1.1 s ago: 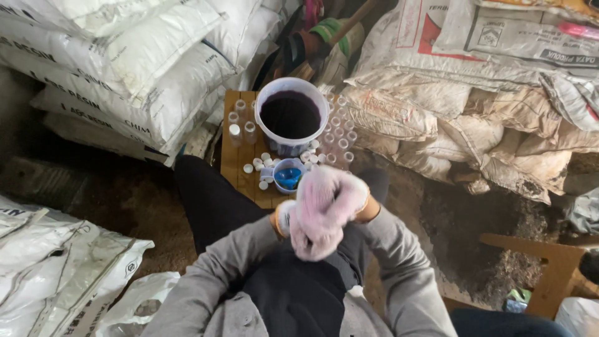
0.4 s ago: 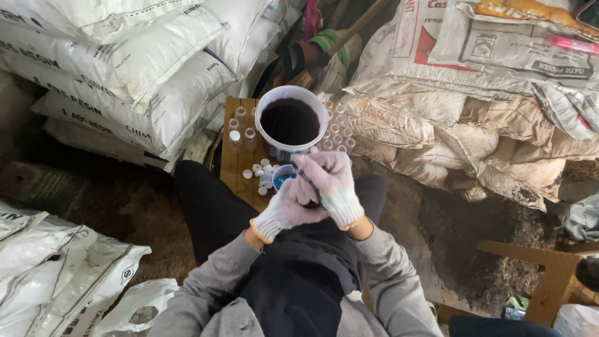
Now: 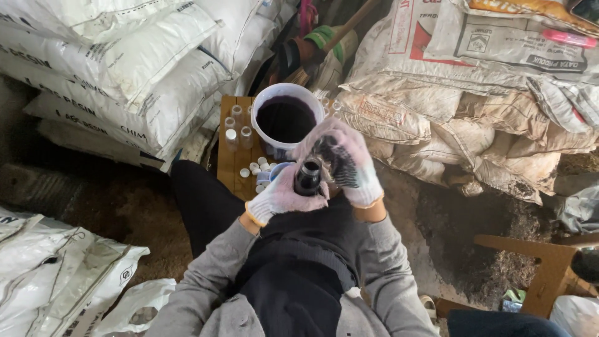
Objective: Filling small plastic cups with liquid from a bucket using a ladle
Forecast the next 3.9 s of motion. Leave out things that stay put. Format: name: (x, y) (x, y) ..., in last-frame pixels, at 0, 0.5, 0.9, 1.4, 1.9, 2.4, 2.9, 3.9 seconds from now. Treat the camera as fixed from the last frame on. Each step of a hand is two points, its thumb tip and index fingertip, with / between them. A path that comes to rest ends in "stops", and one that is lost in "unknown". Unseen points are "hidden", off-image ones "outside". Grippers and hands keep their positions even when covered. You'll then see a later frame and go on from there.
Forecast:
small plastic bottle of dark liquid: (308, 179) (319, 177) (326, 171) (325, 165) (325, 166) (319, 165) (318, 157) (316, 154)
left hand: (319, 183)/(316, 177) (314, 183)/(318, 168) (315, 155)/(324, 149) (328, 179)/(334, 166) (312, 178)/(332, 166) (319, 167)/(337, 184) (319, 177)/(327, 158) (313, 150)/(316, 151)
right hand: (325, 133)/(310, 140) (305, 160)/(305, 138) (320, 137)/(324, 130) (322, 131)/(325, 129) (321, 130)/(325, 126) (321, 127)/(321, 125) (323, 120)/(326, 118) (324, 116)/(325, 116)

